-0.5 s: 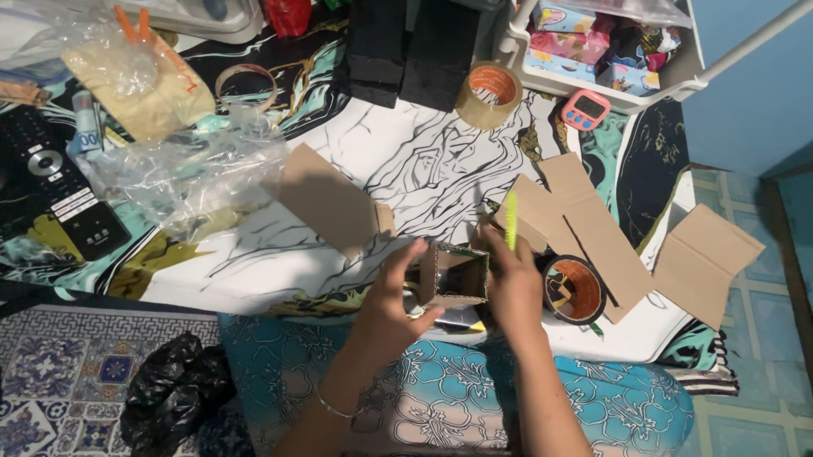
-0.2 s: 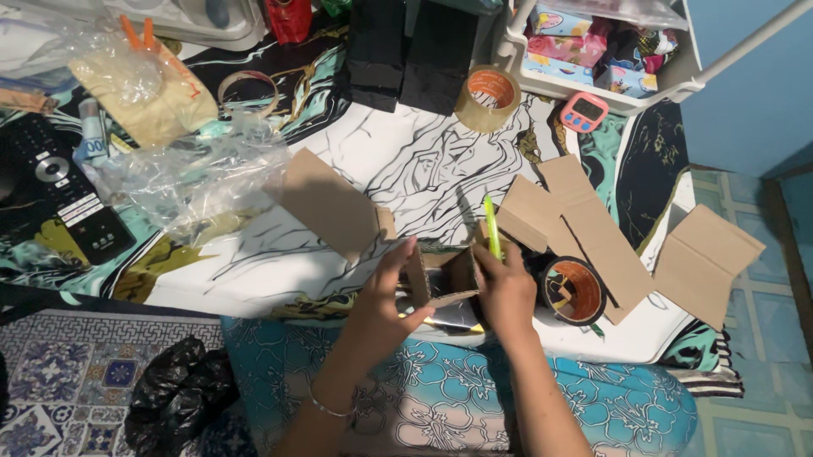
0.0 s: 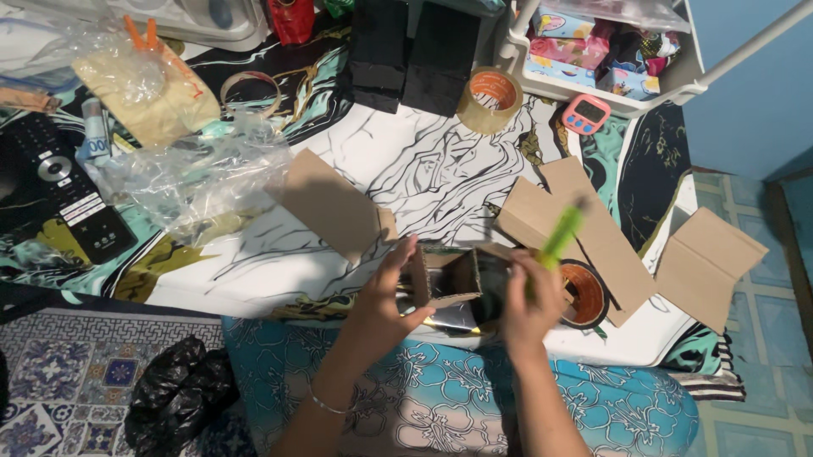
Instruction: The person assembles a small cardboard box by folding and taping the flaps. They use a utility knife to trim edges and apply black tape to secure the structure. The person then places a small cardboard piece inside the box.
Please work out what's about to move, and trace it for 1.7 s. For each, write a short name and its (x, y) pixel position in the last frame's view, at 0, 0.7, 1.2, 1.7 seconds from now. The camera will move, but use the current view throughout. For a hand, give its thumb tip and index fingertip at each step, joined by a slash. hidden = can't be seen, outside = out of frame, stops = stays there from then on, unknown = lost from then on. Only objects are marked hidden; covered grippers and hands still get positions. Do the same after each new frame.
small open cardboard box: (446, 275) (444, 282) (450, 292) (448, 294)
green utility knife: (558, 239) (521, 268) (519, 263) (517, 259)
small cardboard piece with green print: (503, 254) (470, 274) (465, 279) (465, 282)
left hand: (434, 312)/(413, 234) (460, 311)/(447, 249) (460, 311)/(440, 277) (458, 314)/(437, 277)
right hand: (517, 268)/(516, 257) (499, 304)/(492, 296) (485, 312)/(501, 270) (470, 316)/(501, 260)

